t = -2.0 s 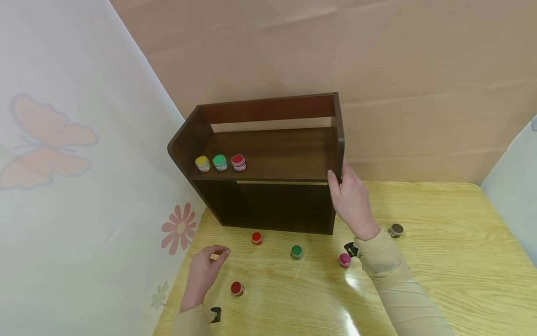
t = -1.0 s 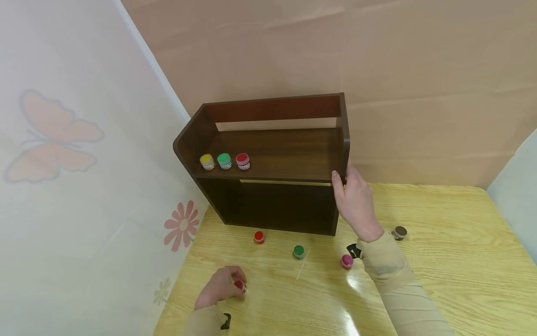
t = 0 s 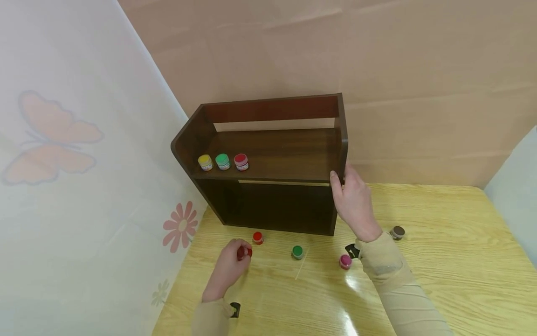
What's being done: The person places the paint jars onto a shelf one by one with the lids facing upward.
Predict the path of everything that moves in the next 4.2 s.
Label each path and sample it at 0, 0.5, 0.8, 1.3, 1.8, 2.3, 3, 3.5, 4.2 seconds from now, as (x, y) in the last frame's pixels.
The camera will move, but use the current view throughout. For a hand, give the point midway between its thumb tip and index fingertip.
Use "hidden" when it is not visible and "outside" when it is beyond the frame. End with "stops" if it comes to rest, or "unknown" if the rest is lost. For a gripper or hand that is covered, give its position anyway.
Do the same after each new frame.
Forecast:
dark red paint jar: (244, 252) (253, 238) (256, 231) (261, 226) (262, 227) (264, 222) (263, 212) (260, 203) (258, 182)
left hand: (252, 256) (262, 241) (266, 234) (270, 229) (272, 230) (272, 224) (269, 214) (267, 204) (265, 182)

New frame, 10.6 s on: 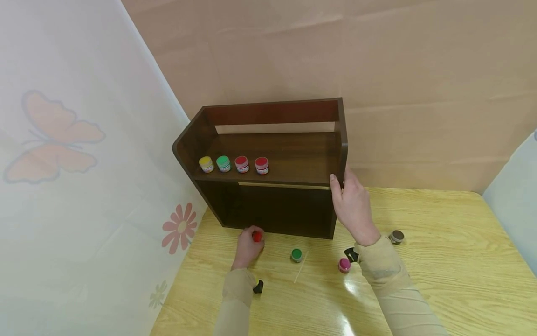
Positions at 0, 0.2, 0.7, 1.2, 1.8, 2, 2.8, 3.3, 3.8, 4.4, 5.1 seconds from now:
bright orange-red paint jar: (258, 237) (258, 236) (265, 234) (268, 226) (272, 221) (274, 220) (276, 213) (273, 212) (275, 204) (279, 200) (280, 192)
left hand: (267, 240) (268, 238) (273, 235) (278, 228) (282, 221) (284, 221) (285, 215) (285, 212) (286, 203) (289, 201) (292, 193)

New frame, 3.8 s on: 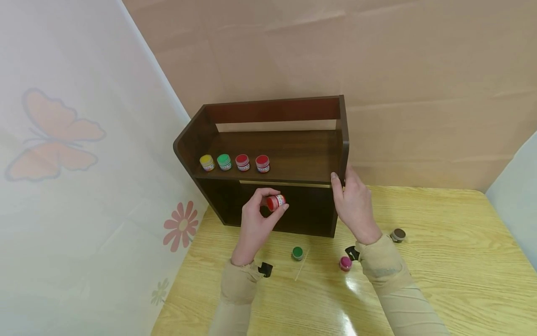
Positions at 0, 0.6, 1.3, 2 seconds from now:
bright orange-red paint jar: (275, 203) (279, 198) (280, 191) (281, 184)
left hand: (287, 201) (290, 199) (293, 192) (290, 183)

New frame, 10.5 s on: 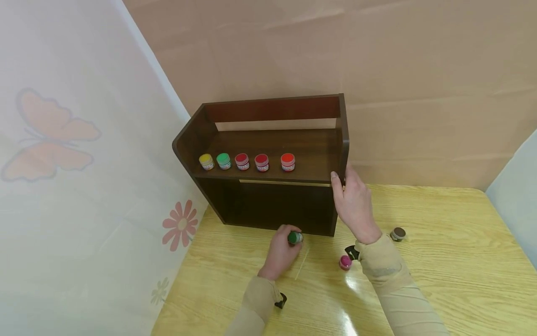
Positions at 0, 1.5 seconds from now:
dark green paint jar: (294, 238) (252, 221)
left hand: (306, 240) (261, 219)

